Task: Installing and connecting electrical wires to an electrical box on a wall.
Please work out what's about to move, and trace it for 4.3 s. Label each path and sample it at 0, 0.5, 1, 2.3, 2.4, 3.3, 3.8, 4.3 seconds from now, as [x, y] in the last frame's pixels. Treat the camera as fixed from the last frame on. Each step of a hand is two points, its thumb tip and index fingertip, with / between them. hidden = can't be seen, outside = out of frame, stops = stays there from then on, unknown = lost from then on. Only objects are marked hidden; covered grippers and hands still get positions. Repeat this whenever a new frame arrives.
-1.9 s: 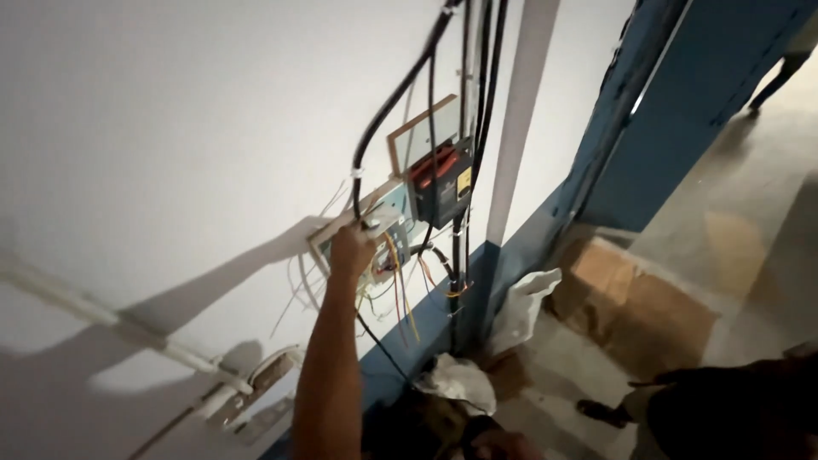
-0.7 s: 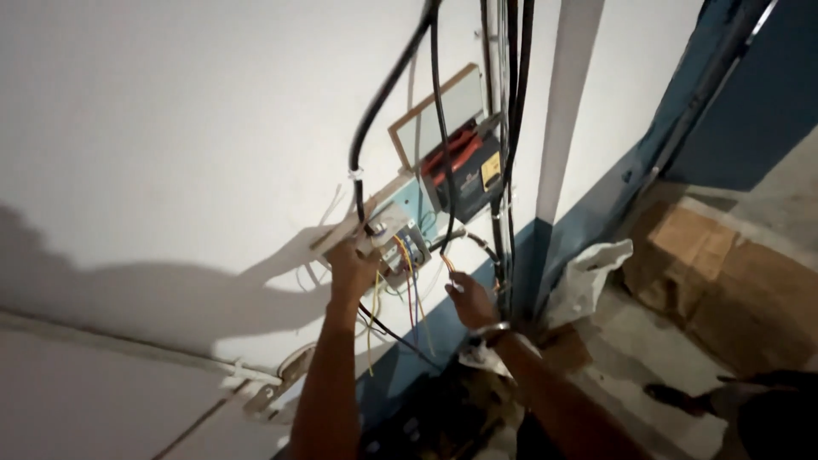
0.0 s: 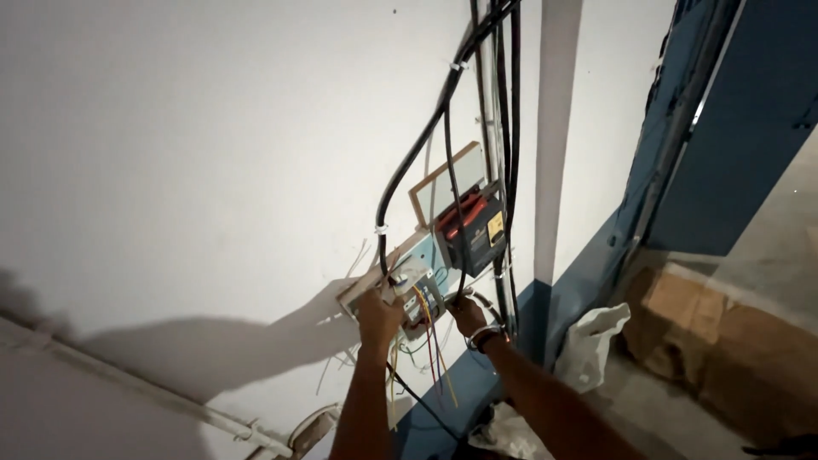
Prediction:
thin black cable with orange and blue wire ends: [454, 185] [434, 204] [362, 241] [337, 263] [334, 266] [341, 257] [344, 271] [343, 260]
long black cable with stripped end: [415, 397] [412, 396] [394, 404] [374, 408] [369, 414] [371, 429] [373, 433] [369, 441]
left hand: [402, 296]/[384, 294] [400, 286]/[384, 281] [373, 276]/[367, 285] [371, 322]/[363, 304] [368, 328]/[361, 307] [369, 329]/[361, 314] [356, 320]/[353, 311] [360, 321]/[365, 313]
right hand: [447, 304]/[449, 302] [440, 343]/[440, 341] [420, 354]/[417, 348] [408, 301]/[422, 313] [408, 305]/[429, 318] [368, 335]/[370, 332] [370, 323]/[366, 320] [364, 320]/[373, 318]

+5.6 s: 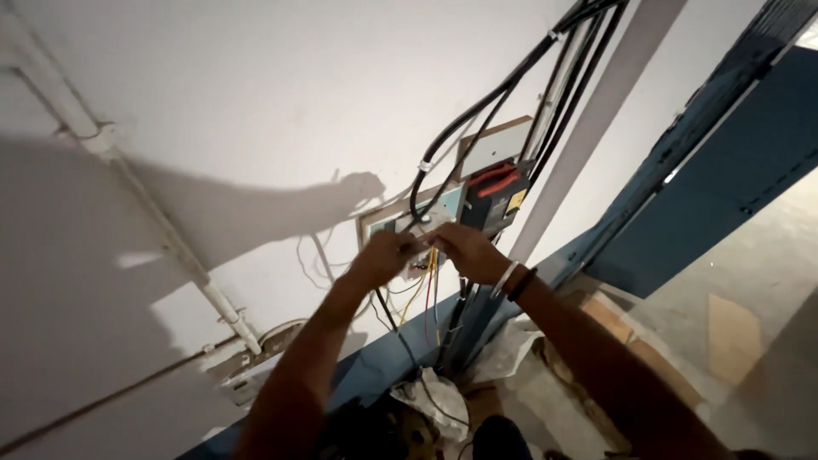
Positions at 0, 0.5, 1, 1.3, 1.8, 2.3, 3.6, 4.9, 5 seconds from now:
thin black cable with orange and blue wire ends: [460, 166] [457, 164] [447, 175] [449, 177] [452, 181] [452, 184] [446, 185] [456, 184] [459, 183]
long black cable with stripped end: [394, 326] [384, 328] [384, 340] [395, 341] [391, 346] [389, 344] [390, 311] [392, 306] [379, 308]
left hand: [421, 247]/[419, 247] [406, 227]/[412, 225] [405, 223]/[418, 216] [402, 227]/[410, 222] [398, 229]/[408, 221] [397, 227]/[402, 225] [397, 237]/[402, 231] [396, 256]/[402, 244] [404, 244]/[399, 240]
right hand: [447, 244]/[435, 238] [434, 214]/[432, 213] [428, 214]/[433, 214] [430, 217]/[431, 218] [430, 221]/[423, 220] [439, 214]/[438, 213] [428, 253]/[431, 238] [455, 266]/[450, 265] [452, 266]/[447, 266]

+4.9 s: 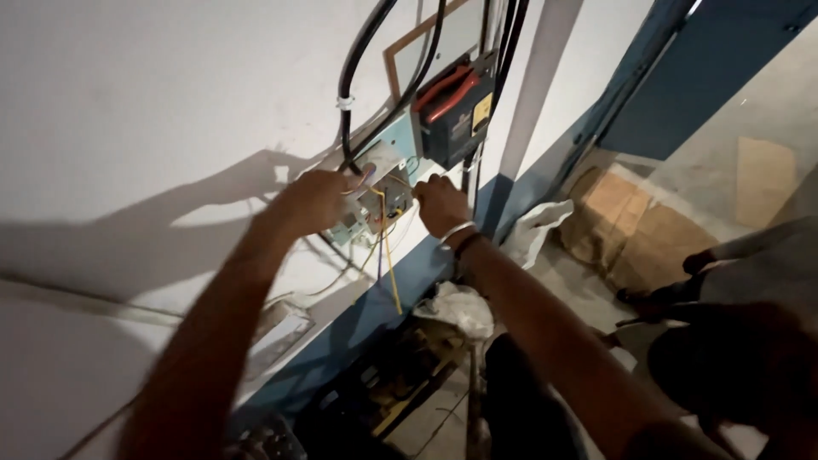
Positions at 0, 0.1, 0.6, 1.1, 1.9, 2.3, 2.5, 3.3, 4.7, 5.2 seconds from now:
long black cable with stripped end: [351, 264] [337, 269] [378, 252] [384, 259] [383, 265] [390, 265] [382, 267] [388, 275] [368, 371] [342, 298]
left hand: [344, 207]/[350, 190] [350, 191]/[346, 186] [362, 173]/[360, 173] [358, 168]/[352, 166] [358, 166]/[353, 159] [360, 170]/[363, 161] [357, 166]/[359, 161] [375, 187]/[364, 194] [365, 320]/[366, 307] [359, 296]/[348, 287]
right hand: [422, 199]/[417, 198] [419, 201]/[414, 201] [428, 215]/[432, 220] [438, 211]/[443, 214] [448, 216]/[452, 221] [454, 239]/[454, 237] [453, 237]/[452, 237] [447, 233]/[449, 238] [396, 292]/[387, 284] [395, 245]/[372, 241]

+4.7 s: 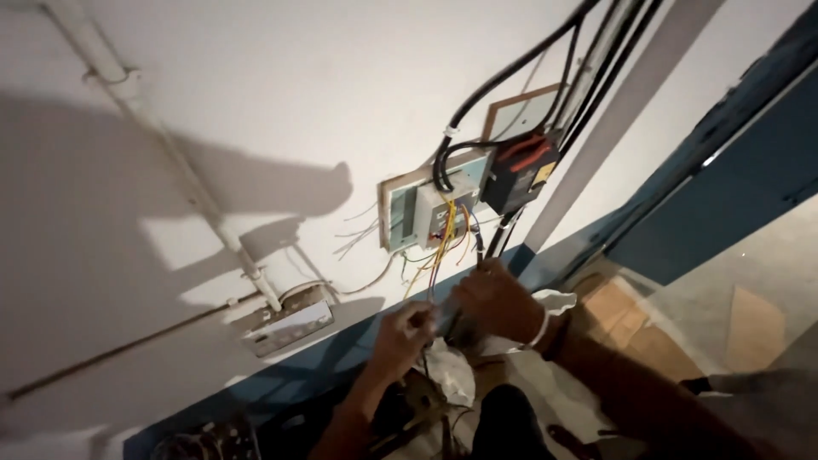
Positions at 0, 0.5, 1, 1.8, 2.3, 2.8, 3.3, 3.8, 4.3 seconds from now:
long black cable with stripped end: [426, 364] [426, 291] [388, 310] [386, 306] [394, 303] [403, 297] [411, 293] stops
left hand: [434, 318]/[433, 309] [441, 292]/[432, 283] [447, 173]/[443, 157] [447, 176]/[445, 172] [452, 179]/[450, 177] [456, 179]/[455, 168] [455, 173]/[457, 168] [457, 166]/[458, 161] [448, 175]/[448, 169]
right hand: [465, 301]/[459, 292] [482, 256]/[466, 247] [450, 165]/[451, 164] [452, 174]/[450, 172] [456, 179]/[456, 178] [466, 188]/[466, 186] [462, 233]/[460, 227] [457, 229]/[455, 216] [453, 230]/[452, 227]

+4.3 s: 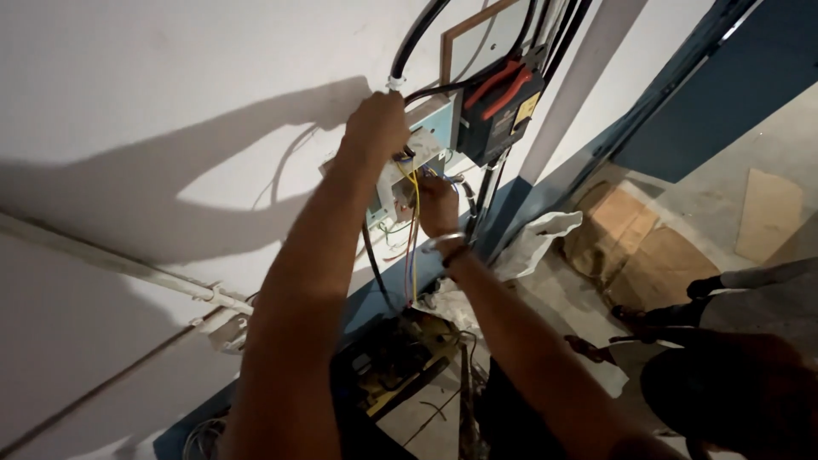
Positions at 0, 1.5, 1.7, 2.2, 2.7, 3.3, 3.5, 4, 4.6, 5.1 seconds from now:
long black cable with stripped end: [377, 275] [388, 249] [373, 249] [375, 253] [377, 257] [374, 255] [376, 251] [382, 256] [375, 274] [375, 274]
left hand: [395, 125]/[395, 117] [396, 153]/[402, 146] [389, 150]/[393, 138] [393, 138]/[396, 107] [401, 129]/[400, 112] [401, 143]/[395, 115] [403, 132]/[399, 109] [394, 136]/[394, 124] [424, 189]/[422, 187] [427, 191]/[430, 188]
right hand: [417, 186]/[415, 182] [432, 209]/[435, 215] [430, 207]/[433, 217] [419, 210]/[415, 219] [430, 212]/[425, 219] [428, 213]/[424, 224] [429, 211]/[426, 223] [433, 203]/[430, 220] [442, 200]/[441, 211] [502, 112]/[519, 110]

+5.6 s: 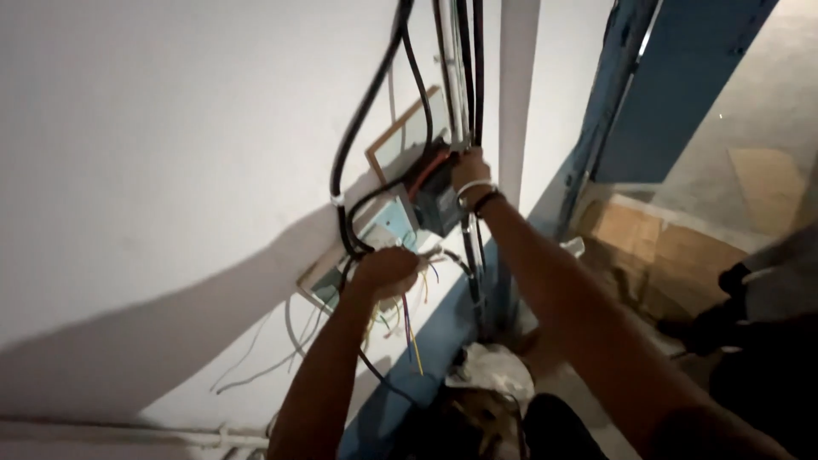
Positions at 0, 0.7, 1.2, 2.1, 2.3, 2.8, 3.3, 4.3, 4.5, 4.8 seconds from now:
red-handled pliers: [438, 161] [526, 338] [457, 270] [466, 289] [441, 303] [432, 297] [435, 293] [457, 313] [473, 314] [463, 287]
left hand: [412, 276]/[411, 274] [420, 273]/[421, 270] [417, 276]/[421, 271] [417, 277]/[414, 273] [416, 277]/[412, 275] [418, 277]/[414, 276] [418, 281]/[412, 275] [430, 300]/[409, 285] [426, 294]/[410, 281] [418, 292]/[412, 280]
right hand: [459, 167]/[473, 158] [518, 329]/[517, 324] [435, 271]/[440, 259] [449, 302]/[454, 288] [433, 327]/[432, 305] [418, 317]/[418, 302] [426, 306]/[426, 303] [444, 313]/[434, 320] [459, 316]/[458, 317] [430, 299]/[439, 298]

